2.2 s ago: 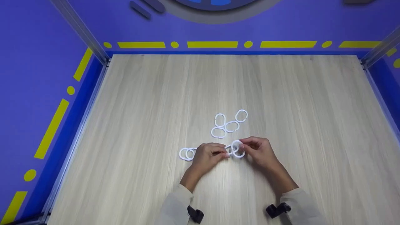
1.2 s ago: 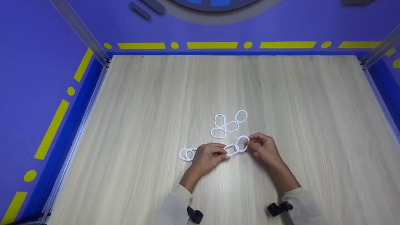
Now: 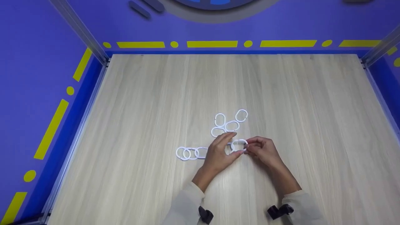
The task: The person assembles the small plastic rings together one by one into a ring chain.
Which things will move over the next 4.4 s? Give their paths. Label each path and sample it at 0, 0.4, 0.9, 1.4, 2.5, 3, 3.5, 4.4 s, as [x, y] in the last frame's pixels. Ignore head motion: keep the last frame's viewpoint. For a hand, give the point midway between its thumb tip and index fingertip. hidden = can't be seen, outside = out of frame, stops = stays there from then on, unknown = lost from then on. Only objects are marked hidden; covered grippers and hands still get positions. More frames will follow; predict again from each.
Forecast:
white plastic ring chain: [200, 153] [201, 151] [200, 150] [188, 145] stops
white plastic ring: [239, 146] [239, 148] [238, 149] [221, 147] stops
white plastic ring: [232, 126] [232, 126] [232, 126] [232, 126] [238, 131] [240, 133] [230, 136] [223, 138]
left hand: [241, 145] [240, 151] [238, 152] [222, 150] [221, 150] stops
right hand: [247, 146] [248, 148] [247, 149] [244, 137] [241, 131] [244, 132] [234, 134] [227, 137]

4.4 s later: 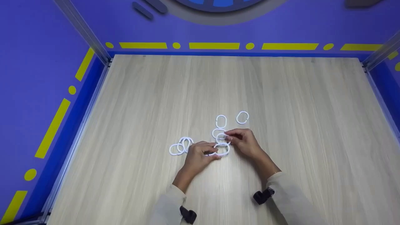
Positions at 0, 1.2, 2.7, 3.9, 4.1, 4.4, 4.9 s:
white plastic ring chain: [188, 146] [188, 146] [194, 149] stops
white plastic ring: [224, 139] [226, 141] [234, 148] stops
white plastic ring: [219, 134] [219, 134] [219, 134] [219, 134] [219, 134] [222, 134] [240, 135]
left hand: [221, 155] [221, 155] [233, 151] [233, 156] stops
right hand: [228, 139] [231, 139] [239, 145] [237, 145] [235, 140] [234, 140] [246, 144]

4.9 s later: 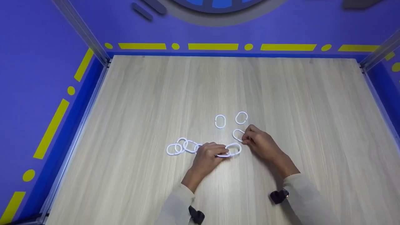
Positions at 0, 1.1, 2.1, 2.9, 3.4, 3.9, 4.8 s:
white plastic ring chain: [195, 148] [195, 148] [196, 148] [194, 147] [202, 151] [204, 152] [201, 150]
white plastic ring: [239, 136] [241, 153] [244, 145] [242, 144] [243, 144] [242, 145] [238, 148]
left hand: [231, 156] [231, 156] [231, 156] [232, 150] [244, 151] [244, 149] [238, 154]

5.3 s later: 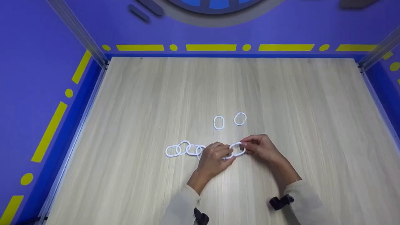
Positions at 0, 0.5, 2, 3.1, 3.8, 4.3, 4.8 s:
white plastic ring: [219, 122] [219, 122] [238, 130] [233, 138] [233, 143] [241, 140] [243, 144]
right hand: [244, 146] [236, 133] [242, 136] [237, 137] [235, 141] [241, 138] [246, 142]

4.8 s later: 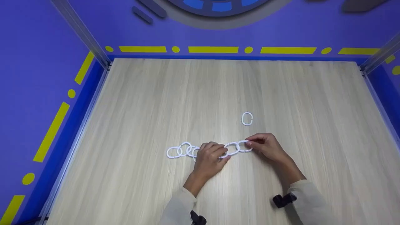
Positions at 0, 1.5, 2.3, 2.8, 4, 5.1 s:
white plastic ring chain: [197, 152] [205, 155] stops
white plastic ring: [247, 119] [247, 119] [247, 119] [258, 119] [263, 136] [257, 154]
left hand: [231, 155] [245, 156] stops
right hand: [248, 144] [248, 146] [258, 123] [262, 126] [266, 135] [256, 150]

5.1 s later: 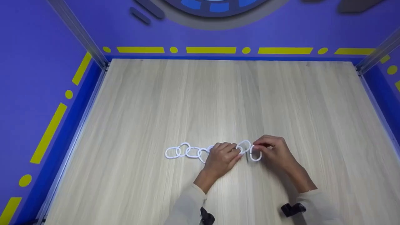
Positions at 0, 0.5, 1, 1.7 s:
white plastic ring: [256, 153] [252, 149] [255, 146] [263, 138]
right hand: [255, 149] [251, 148] [257, 143] [268, 137]

